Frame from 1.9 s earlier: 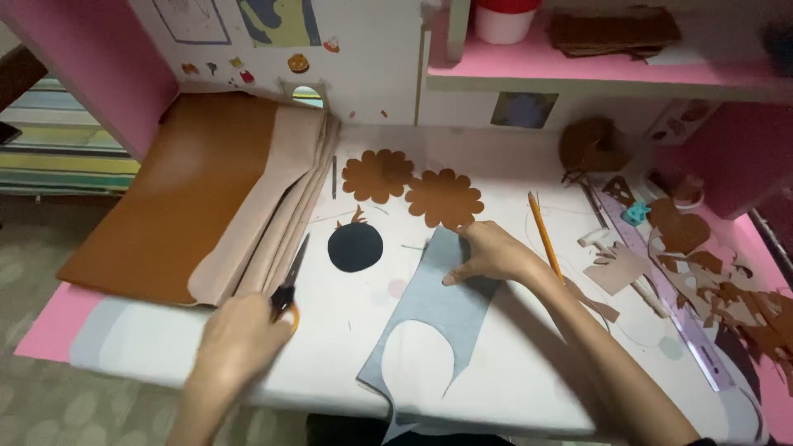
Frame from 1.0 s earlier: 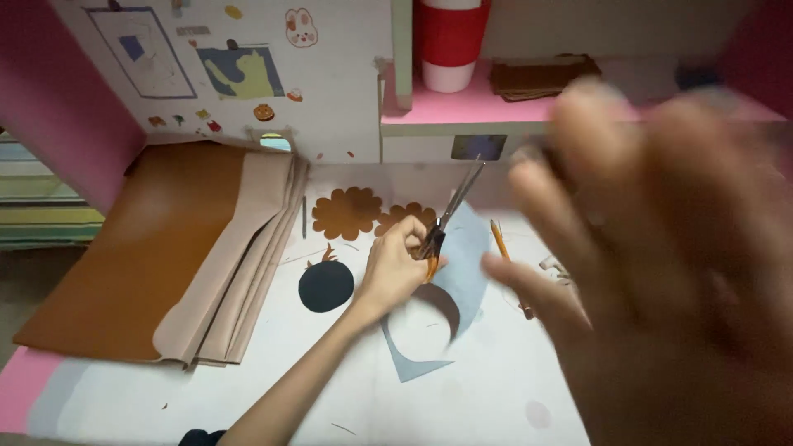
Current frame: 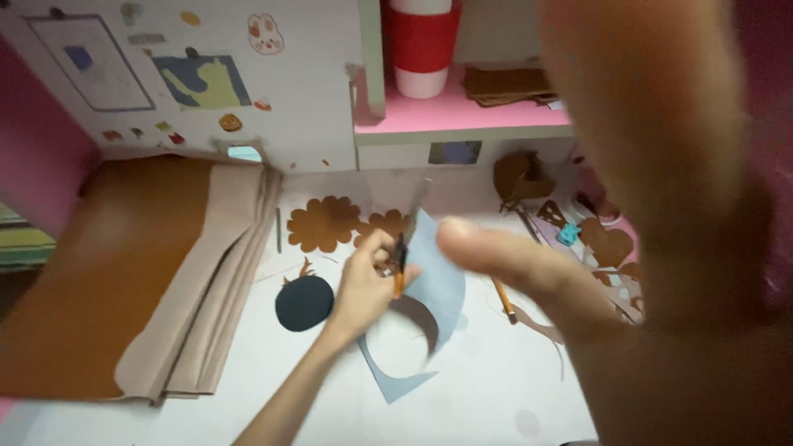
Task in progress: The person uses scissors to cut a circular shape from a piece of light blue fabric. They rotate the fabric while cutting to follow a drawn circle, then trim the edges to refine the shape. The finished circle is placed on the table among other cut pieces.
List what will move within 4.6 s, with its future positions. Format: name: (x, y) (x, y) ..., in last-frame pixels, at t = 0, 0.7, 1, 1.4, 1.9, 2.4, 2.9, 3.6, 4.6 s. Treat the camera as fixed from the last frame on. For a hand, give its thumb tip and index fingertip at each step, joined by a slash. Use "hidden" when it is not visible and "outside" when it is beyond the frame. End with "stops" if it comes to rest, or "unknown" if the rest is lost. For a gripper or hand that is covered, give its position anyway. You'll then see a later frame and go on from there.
scissors with black and orange handles: (404, 248) (365, 255) (416, 281) (430, 277) (426, 271) stops
light blue fabric sheet: (434, 279) (461, 201) (515, 194) (484, 206) (484, 209) (487, 214) (471, 222) (474, 221) (478, 218)
left hand: (421, 273)/(401, 262) (401, 265)/(386, 236) (440, 312)/(432, 301) (440, 307)/(422, 313) (435, 300)/(419, 303) (419, 299)/(415, 302) (429, 296)/(415, 292) (427, 293)/(411, 305) (422, 294)/(405, 309)

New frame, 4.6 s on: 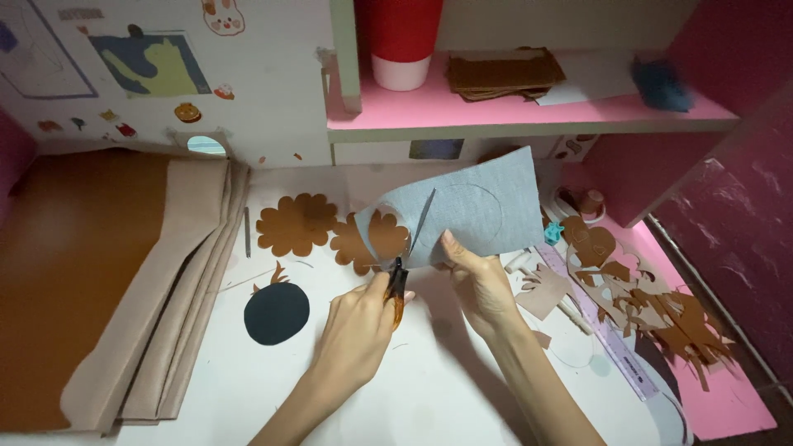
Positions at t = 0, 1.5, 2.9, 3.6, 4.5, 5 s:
scissors with black and orange handles: (401, 265) (397, 261) (399, 261) (380, 274) (376, 278) (374, 283)
light blue fabric sheet: (461, 213) (453, 210) (464, 204) (445, 216) stops
left hand: (403, 293)/(385, 310) (397, 289)/(382, 303) (392, 304)/(385, 293) (377, 293)/(373, 295) (366, 291)/(363, 294) (367, 292)/(361, 301)
right hand: (444, 236)/(460, 273) (439, 238)/(447, 220) (439, 241)/(449, 225) (418, 249)/(423, 248) (427, 250)/(446, 267) (447, 242)/(468, 260)

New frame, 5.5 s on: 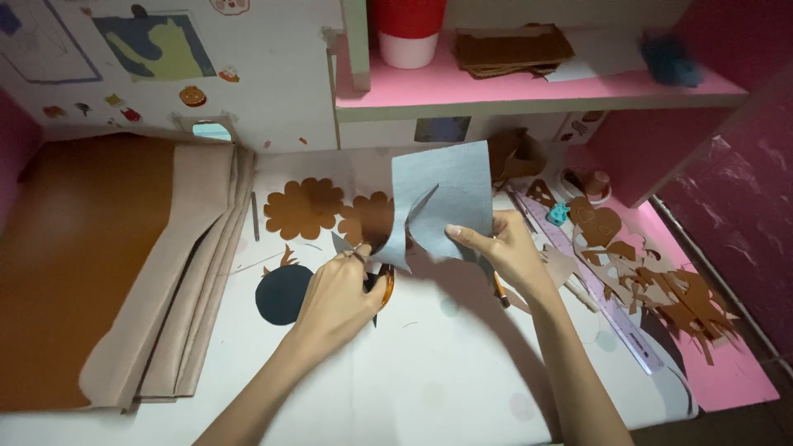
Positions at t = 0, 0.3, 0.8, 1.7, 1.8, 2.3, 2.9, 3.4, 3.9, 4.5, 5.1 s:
scissors with black and orange handles: (382, 263) (383, 254) (384, 253) (380, 257) (380, 257) (380, 257) (377, 256) (424, 225) (453, 251) (396, 264) (391, 282)
light blue fabric sheet: (440, 198) (439, 199) (438, 200) (435, 206) (431, 209) (429, 213) (432, 219) (474, 187) (523, 199) (449, 198) (437, 217)
left hand: (383, 280)/(368, 260) (374, 274)/(367, 281) (370, 274)/(366, 285) (381, 280)/(369, 264) (381, 282)/(370, 261) (372, 280)/(367, 265) (348, 281)/(360, 263) (408, 245)/(408, 246) (437, 283)/(441, 278) (395, 289)/(390, 292) (402, 289)/(386, 287)
right hand: (444, 236)/(465, 250) (443, 235)/(460, 250) (449, 233)/(470, 248) (453, 245)/(474, 257) (450, 250)/(471, 261) (453, 253)/(473, 265) (459, 254)/(475, 263) outside/(222, 426) outside (425, 218)/(463, 193) (405, 229)/(452, 210)

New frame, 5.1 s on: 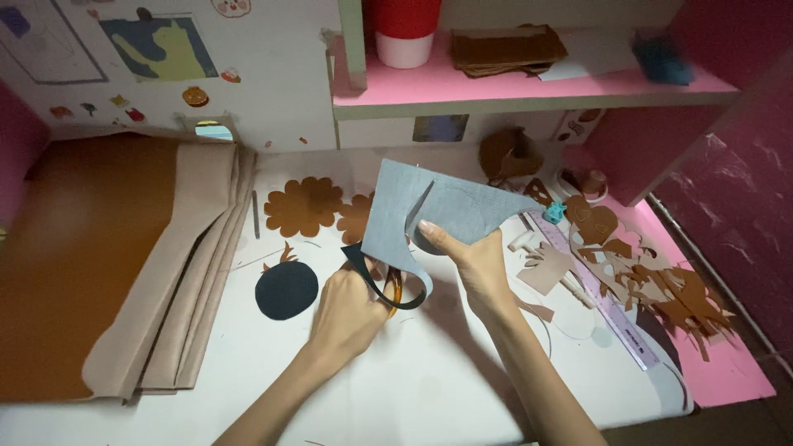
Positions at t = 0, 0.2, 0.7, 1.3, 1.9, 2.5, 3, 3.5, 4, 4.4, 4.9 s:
scissors with black and orange handles: (389, 275) (389, 276) (389, 275) (385, 275) (384, 267) (385, 272) (379, 274) (381, 274) (381, 272) (380, 268) (384, 251)
light blue fabric sheet: (434, 211) (434, 212) (436, 212) (438, 210) (439, 209) (430, 216) (422, 221) (422, 220) (421, 217) (424, 215) (427, 204)
left hand: (399, 282)/(384, 280) (393, 283)/(385, 282) (381, 283)/(382, 286) (375, 280)/(373, 302) (377, 279)/(379, 285) (386, 282)/(377, 278) (380, 281)/(374, 282) (374, 274)/(372, 281) (370, 273)/(369, 278) (366, 273)/(367, 278) (378, 282)/(374, 280)
right hand: (402, 221)/(448, 204) (405, 224)/(450, 202) (402, 219)/(459, 204) (427, 228)/(446, 226) (428, 224)/(443, 222) (424, 226)/(439, 235) (423, 233)/(441, 249) (420, 231)/(449, 251) (424, 232)/(456, 250) (436, 231)/(442, 235) (432, 234)/(437, 236)

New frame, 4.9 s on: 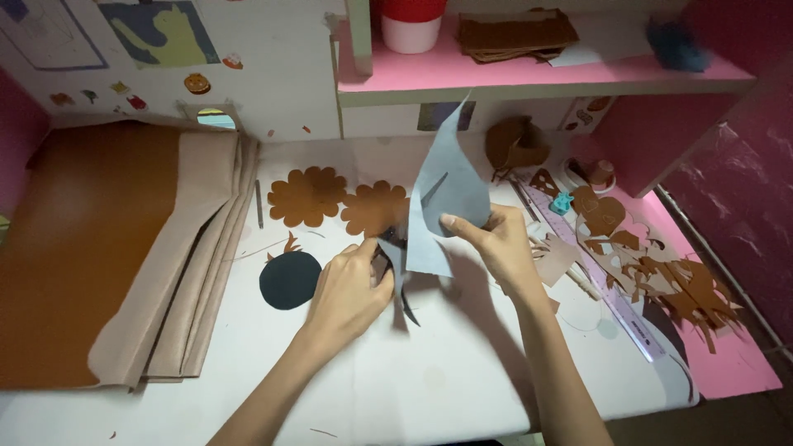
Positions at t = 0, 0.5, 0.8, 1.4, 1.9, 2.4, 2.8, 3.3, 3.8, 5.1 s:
light blue fabric sheet: (434, 192) (424, 198) (423, 198) (420, 199) (418, 202) (405, 212) (404, 214) (407, 218) (407, 222) (406, 240)
left hand: (384, 271)/(380, 269) (377, 270)/(380, 269) (373, 265)/(379, 269) (371, 263)/(375, 261) (370, 264)/(371, 250) (380, 267)/(368, 245) (378, 263)/(372, 254) (370, 262)/(371, 255) (367, 261)/(370, 258) (374, 263)/(369, 261)
right hand: (439, 223)/(443, 225) (439, 230)/(441, 234) (441, 228)/(444, 232) (445, 224)/(446, 221) (452, 216)/(450, 211) (441, 229)/(439, 219) (442, 231)/(441, 218) (445, 237)/(443, 223) (450, 228)/(446, 215) (457, 232)/(451, 228)

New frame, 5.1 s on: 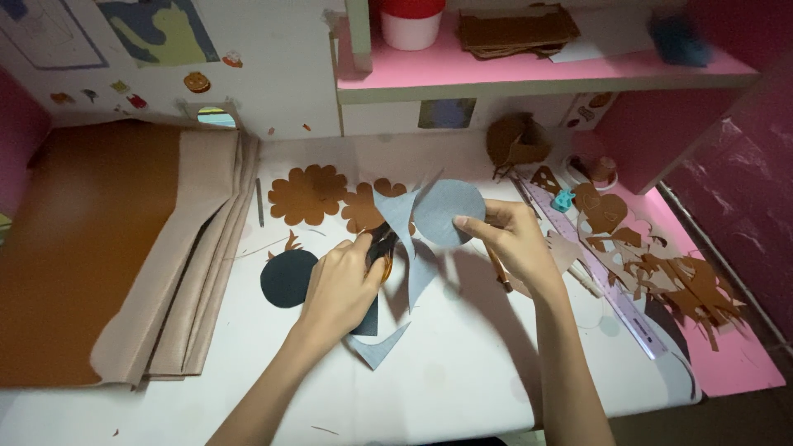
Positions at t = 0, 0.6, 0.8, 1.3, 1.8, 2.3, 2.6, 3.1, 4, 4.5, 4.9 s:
scissors with black and orange handles: (384, 240) (382, 241) (384, 234) (429, 270) (337, 265) (380, 217) (441, 221) (436, 221) (428, 221) stops
light blue fabric sheet: (406, 238) (403, 254) (403, 271) (411, 273) (387, 318) stops
light blue fabric circle: hidden (454, 211) (459, 208) (467, 193) (475, 200) (494, 191) (499, 190) (490, 199) (479, 207) stops
left hand: (375, 261)/(370, 259) (370, 262)/(368, 249) (366, 257)/(367, 259) (403, 291)/(401, 290) (300, 297)/(294, 284) (391, 238)/(388, 210) (437, 267)/(429, 250) (432, 266)/(427, 253) (417, 261)/(402, 235) stops
right hand: (458, 229)/(451, 225) (464, 223)/(456, 220) (466, 220)/(459, 215) (493, 195)/(481, 205) (483, 200)/(490, 197) (479, 198)/(497, 181) (481, 193)/(491, 184) (470, 193)/(479, 189) (460, 209)/(468, 204) (457, 217)/(463, 211) (457, 219)/(464, 214)

